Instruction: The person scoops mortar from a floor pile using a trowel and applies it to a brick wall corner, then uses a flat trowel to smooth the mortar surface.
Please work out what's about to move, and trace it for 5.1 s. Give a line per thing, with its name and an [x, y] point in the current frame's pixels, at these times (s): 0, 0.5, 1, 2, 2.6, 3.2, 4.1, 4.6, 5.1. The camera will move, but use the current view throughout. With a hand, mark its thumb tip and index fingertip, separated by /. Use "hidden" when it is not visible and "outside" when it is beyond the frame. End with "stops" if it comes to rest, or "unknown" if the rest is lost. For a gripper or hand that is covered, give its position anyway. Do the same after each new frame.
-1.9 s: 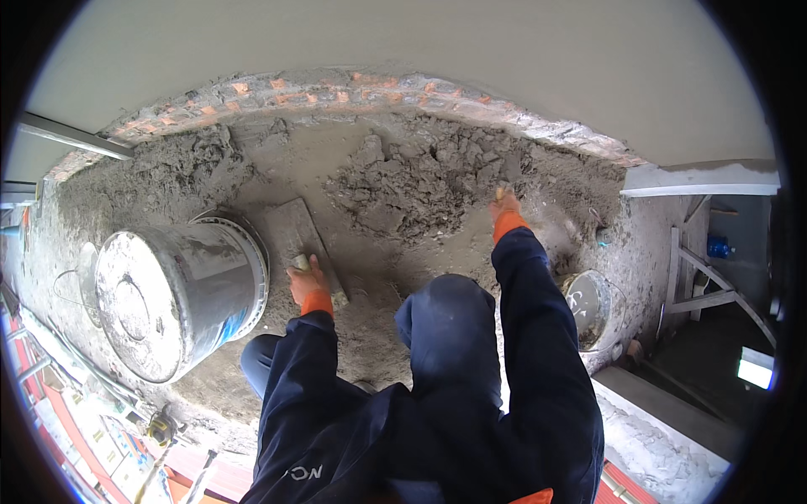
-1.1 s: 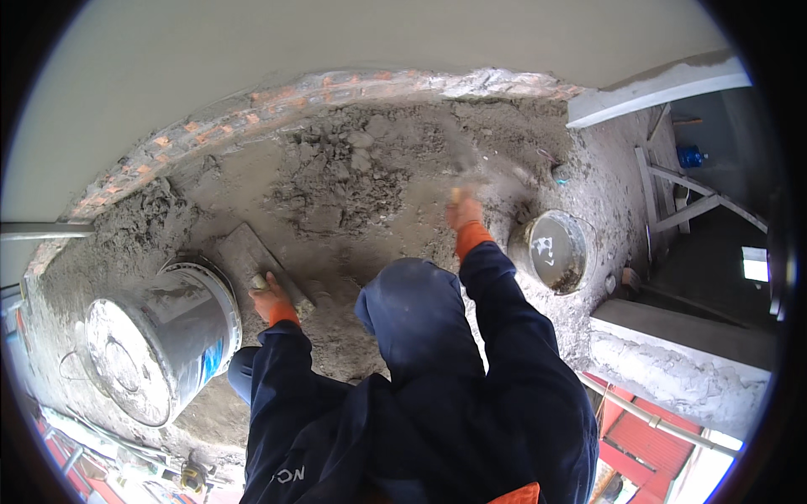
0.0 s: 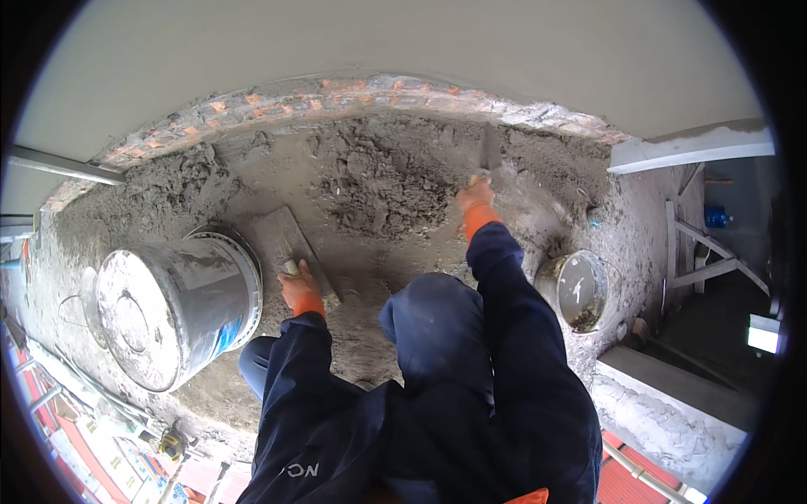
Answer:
rectangular flat plastering float: [293, 258] [293, 260] [293, 264] [294, 257] [281, 253] [281, 255] [229, 372] [223, 392] [217, 359]
pointed trowel with wooden handle: [485, 157] [393, 172] [471, 202] [469, 244] [366, 166] [425, 293] [342, 258] [314, 225] [294, 214]
left hand: [303, 261]/[288, 276] [302, 262]/[287, 276] [304, 262]/[292, 278] [306, 258]/[288, 273] [275, 251]/[266, 256] [266, 251]/[272, 260] [228, 414]/[221, 379] [229, 438]/[221, 410] [214, 387]/[206, 354]
right hand: [457, 189]/[476, 179] [397, 214]/[409, 190] [456, 232]/[462, 232] [444, 271]/[449, 273] [390, 204]/[396, 188] [436, 294]/[430, 274] [374, 259]/[381, 255] [329, 233]/[338, 235] [303, 216]/[309, 227]

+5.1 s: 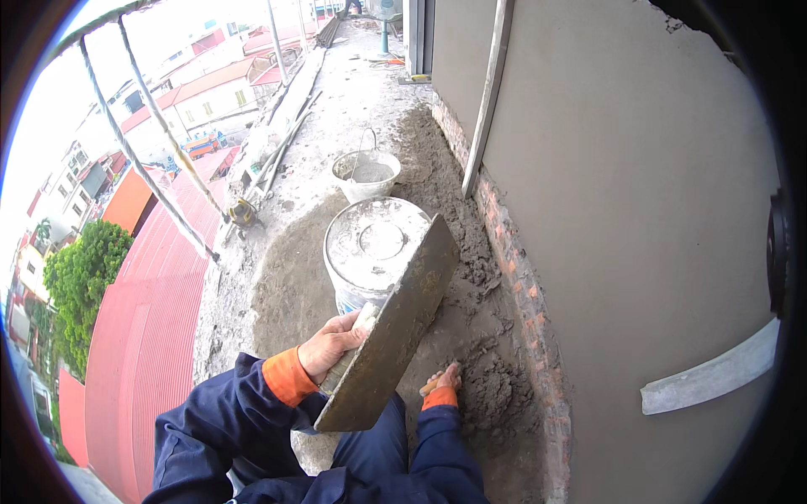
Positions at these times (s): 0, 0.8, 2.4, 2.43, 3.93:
rectangular flat plastering float: [388, 330] [391, 309] [431, 305] [427, 305] [403, 311]
pointed trowel with wooden handle: [456, 357] [461, 402] [496, 414] [499, 415] [499, 427]
left hand: [370, 327]/[386, 318] [375, 302]/[389, 304] [412, 293]/[430, 300] [409, 294]/[427, 299] [369, 299]/[387, 292]
right hand: [456, 364]/[446, 370] [456, 411]/[454, 420] [471, 440]/[487, 435] [471, 445]/[489, 441] [465, 457]/[485, 453]

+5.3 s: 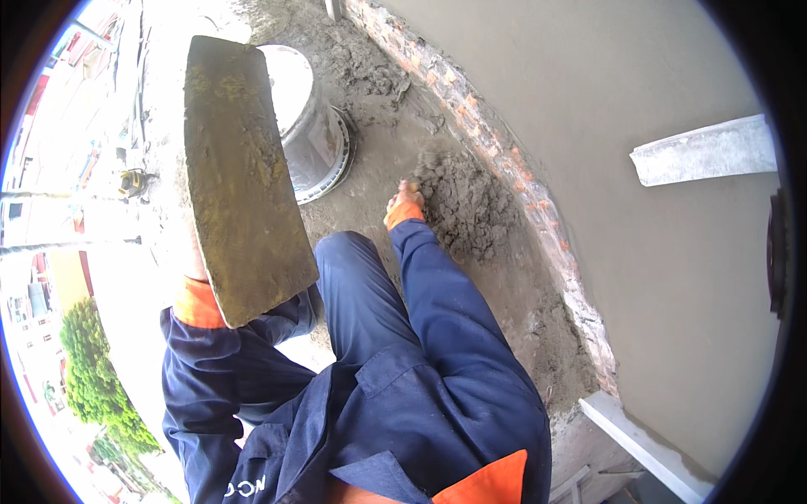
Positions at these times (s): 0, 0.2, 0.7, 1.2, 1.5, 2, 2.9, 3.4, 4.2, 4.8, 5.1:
rectangular flat plastering float: [245, 179] [257, 159] [262, 158] [288, 147] [299, 132] [285, 148] [270, 167] [292, 149] [257, 149] [272, 159] [291, 152]
pointed trowel with wooden handle: [416, 179] [446, 186] [437, 231] [453, 226] [472, 218] [481, 232] [478, 177] [512, 207] [452, 224] [455, 257] [470, 253]
left hand: [211, 208]/[234, 194] [213, 181]/[239, 169] [215, 178]/[244, 170] [270, 166]/[284, 151] [277, 146]/[293, 132] [240, 188]/[269, 168] [257, 190]/[276, 174] [269, 168]/[291, 156] [244, 236]/[249, 209] [235, 249]/[237, 219] [259, 189]/[268, 158]
right hand: [407, 180]/[402, 192] [446, 188]/[432, 195] [435, 243]/[426, 254] [448, 236]/[444, 244] [484, 242]/[470, 249] [461, 252]/[470, 249] [483, 192]/[495, 193] [507, 219]/[525, 222] [447, 266]/[459, 260] [455, 274]/[449, 289] [461, 273]/[469, 278]

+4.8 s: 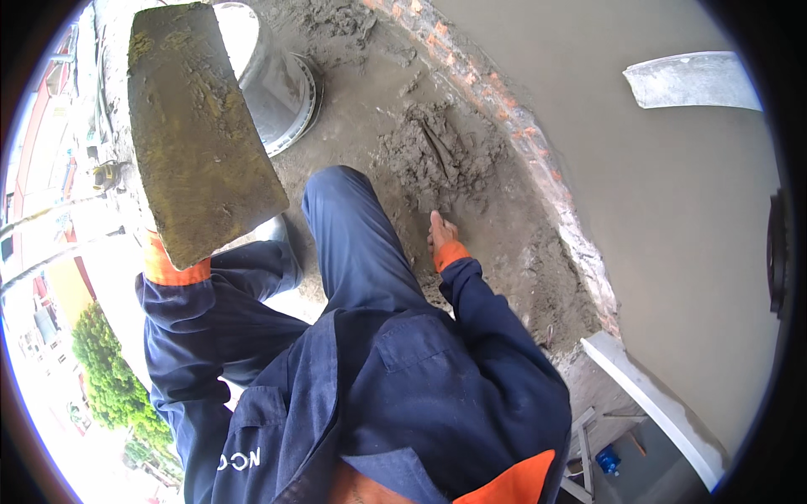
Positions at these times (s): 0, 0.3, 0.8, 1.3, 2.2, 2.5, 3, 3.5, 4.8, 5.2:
rectangular flat plastering float: [199, 132] [210, 120] [225, 138] [207, 143] [212, 142] [213, 136] [204, 138] [211, 131] [257, 103] [311, 116]
pointed trowel with wooden handle: [435, 197] [450, 190] [442, 193] [409, 149] [470, 184] [451, 163] [469, 157] [478, 194] [436, 153] [438, 136]
left hand: [180, 243]/[176, 209] [182, 171]/[188, 134] [184, 160]/[193, 127] [175, 180]/[185, 147] [169, 204]/[182, 178] [170, 198]/[185, 174] [171, 218]/[185, 196] [171, 211]/[188, 192] [209, 153]/[245, 143] [287, 134]/[323, 134]
right hand: [438, 215]/[433, 231] [443, 213]/[454, 217] [441, 241]/[452, 234] [403, 165]/[404, 179] [454, 232]/[474, 219] [451, 191]/[443, 201] [465, 191]/[477, 183] [463, 217]/[470, 215] [440, 173]/[438, 181] [446, 166]/[441, 176]

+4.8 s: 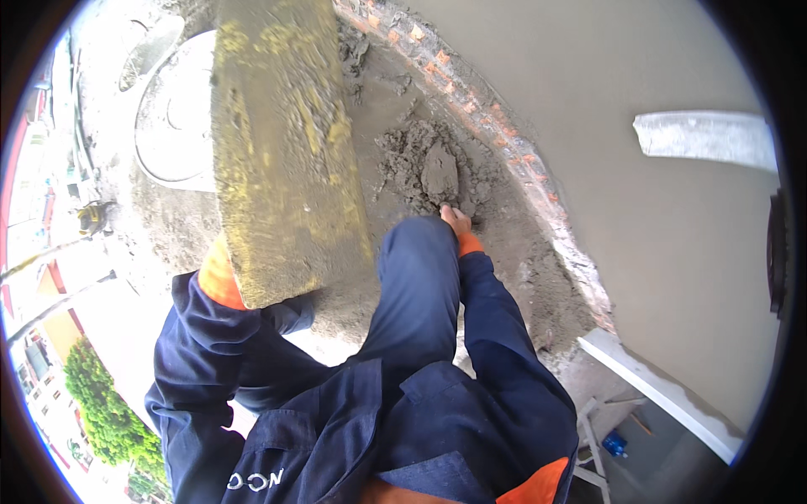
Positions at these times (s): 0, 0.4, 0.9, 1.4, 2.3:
rectangular flat plastering float: [288, 145] [337, 157] [403, 161] [609, 328] hidden
pointed trowel with wooden handle: [441, 183] [447, 169] [689, 202] hidden hidden
left hand: [236, 199]/[275, 187] [312, 175]/[350, 176] [387, 188]/[397, 173] outside/[572, 463] unknown
right hand: [446, 203]/[443, 209] [456, 199]/[451, 207] [670, 379]/[657, 337] unknown

